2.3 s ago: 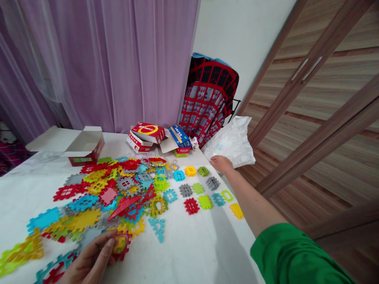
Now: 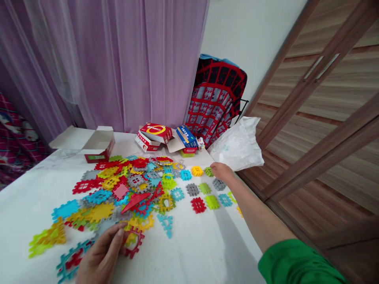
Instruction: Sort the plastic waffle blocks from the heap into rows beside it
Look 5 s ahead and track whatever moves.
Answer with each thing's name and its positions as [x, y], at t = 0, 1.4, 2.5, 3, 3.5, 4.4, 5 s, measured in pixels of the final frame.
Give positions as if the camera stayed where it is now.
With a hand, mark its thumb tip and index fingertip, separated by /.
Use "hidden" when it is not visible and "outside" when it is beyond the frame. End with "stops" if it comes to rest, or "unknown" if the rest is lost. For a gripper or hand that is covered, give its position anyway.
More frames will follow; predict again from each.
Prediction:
green waffle frame block: [166, 204] [168, 205] [168, 206] [166, 207] [164, 207] [140, 224] [132, 226]
yellow waffle block: hidden [165, 205] [133, 229] [131, 235] hidden hidden hidden
blue window waffle block: [177, 194] [177, 194] [177, 194] [177, 194] [177, 194] [162, 207] [148, 220]
red waffle frame block: [132, 241] [126, 251] [126, 251] [126, 251] [126, 251] [126, 251] hidden
left hand: [126, 234]/[125, 226] [116, 227]/[124, 224] [122, 228]/[124, 222] [113, 227]/[121, 223] [115, 226]/[123, 222] [133, 232]/[135, 229] [129, 230]/[129, 227]
right hand: [213, 169]/[209, 168] [166, 211]/[167, 200] [135, 238]/[137, 214] [164, 212]/[163, 201] [170, 211]/[167, 209] [148, 211]/[148, 217] [140, 231]/[140, 205]

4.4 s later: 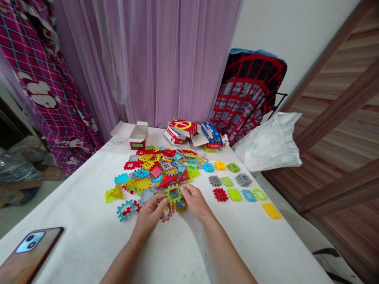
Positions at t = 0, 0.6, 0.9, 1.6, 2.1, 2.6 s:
green waffle frame block: [174, 194] [168, 194] [170, 198] [170, 197] [173, 196] [191, 195]
blue window waffle block: [188, 189] [178, 195] [177, 197] [174, 200] [177, 199] [179, 197]
right hand: [178, 187]/[178, 193] [172, 200]/[172, 182] [167, 206]/[166, 189] [169, 204]/[168, 188] [172, 204]/[174, 189] [189, 201]/[192, 190]

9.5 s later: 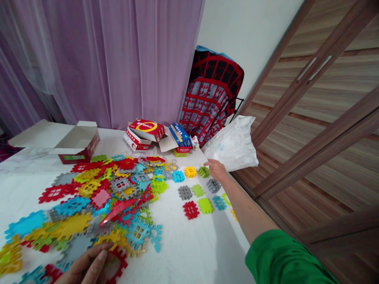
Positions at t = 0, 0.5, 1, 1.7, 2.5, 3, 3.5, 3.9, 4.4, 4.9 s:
red waffle frame block: hidden hidden [106, 283] outside outside outside stops
gray square waffle block: [77, 248] [77, 248] [77, 248] [77, 248] [77, 248] [77, 248] [73, 250] [69, 252] [64, 254] [49, 256]
right hand: [210, 167]/[204, 165] [221, 173]/[217, 170] [175, 221]/[167, 214] [169, 224]/[161, 219] [168, 227]/[161, 222] [166, 234]/[160, 230] [167, 233]/[159, 232] stops

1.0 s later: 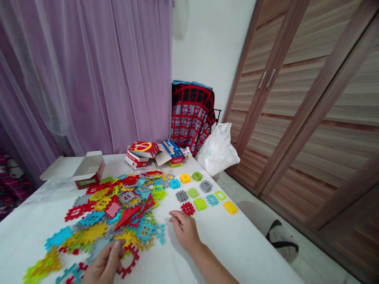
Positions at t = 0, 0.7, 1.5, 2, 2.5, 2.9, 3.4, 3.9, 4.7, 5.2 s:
red waffle frame block: [127, 259] [127, 264] [126, 263] [126, 267] stops
gray square waffle block: [100, 248] [100, 248] [100, 248] [100, 248] [98, 249] [96, 250] [93, 252] [84, 254] [159, 233] [169, 208]
left hand: [122, 243]/[123, 246] [128, 249]/[130, 247] [126, 258]/[131, 254] [108, 264]/[109, 255] [105, 256]/[106, 246] [103, 258]/[103, 246] [97, 256]/[99, 246] [87, 254]/[89, 247] [156, 226]/[154, 233] [135, 242]/[134, 233]
right hand: [175, 218]/[169, 214] [171, 223]/[165, 220] [171, 225]/[165, 223] [170, 230]/[164, 229] [170, 229]/[164, 230] [170, 231]/[164, 231] [170, 230]/[164, 232] [170, 231]/[164, 231] [159, 244]/[161, 221] [166, 213]/[173, 204]

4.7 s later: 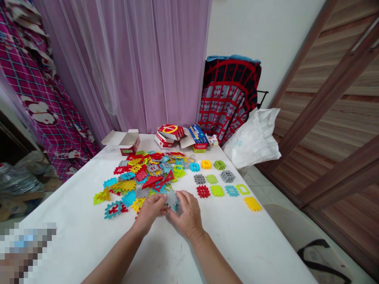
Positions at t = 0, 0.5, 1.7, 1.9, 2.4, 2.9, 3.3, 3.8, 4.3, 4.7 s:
gray square waffle block: [172, 200] [184, 184] [184, 183] [184, 183] [184, 183] [184, 183] hidden hidden hidden hidden
gray square waffle block: [142, 192] [142, 192] [141, 191] [144, 191] [158, 199] [169, 193] [185, 183] stops
left hand: [170, 193]/[168, 199] [153, 199]/[153, 194] [139, 196]/[141, 194] [138, 192]/[139, 194] [154, 196]/[153, 202] [156, 191]/[157, 194] [143, 200]/[146, 195] [136, 201]/[139, 196] stops
right hand: [171, 208]/[175, 192] [182, 188]/[189, 182] [181, 199]/[177, 200] [181, 198]/[177, 198] [163, 209]/[168, 189] [172, 199]/[177, 190] [187, 187]/[192, 184] stops

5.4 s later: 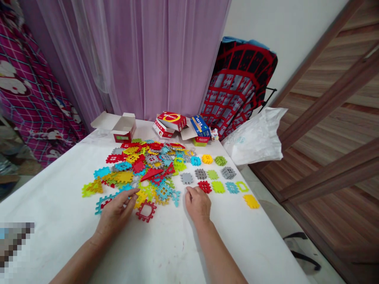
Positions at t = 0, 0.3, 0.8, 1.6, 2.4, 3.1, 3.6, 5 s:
right hand: [191, 192]/[186, 189] [187, 189]/[183, 189] [186, 187]/[183, 188] [183, 183]/[191, 174] [182, 180]/[190, 171] [182, 181]/[191, 171] [186, 180]/[192, 173] [185, 183]/[190, 178]

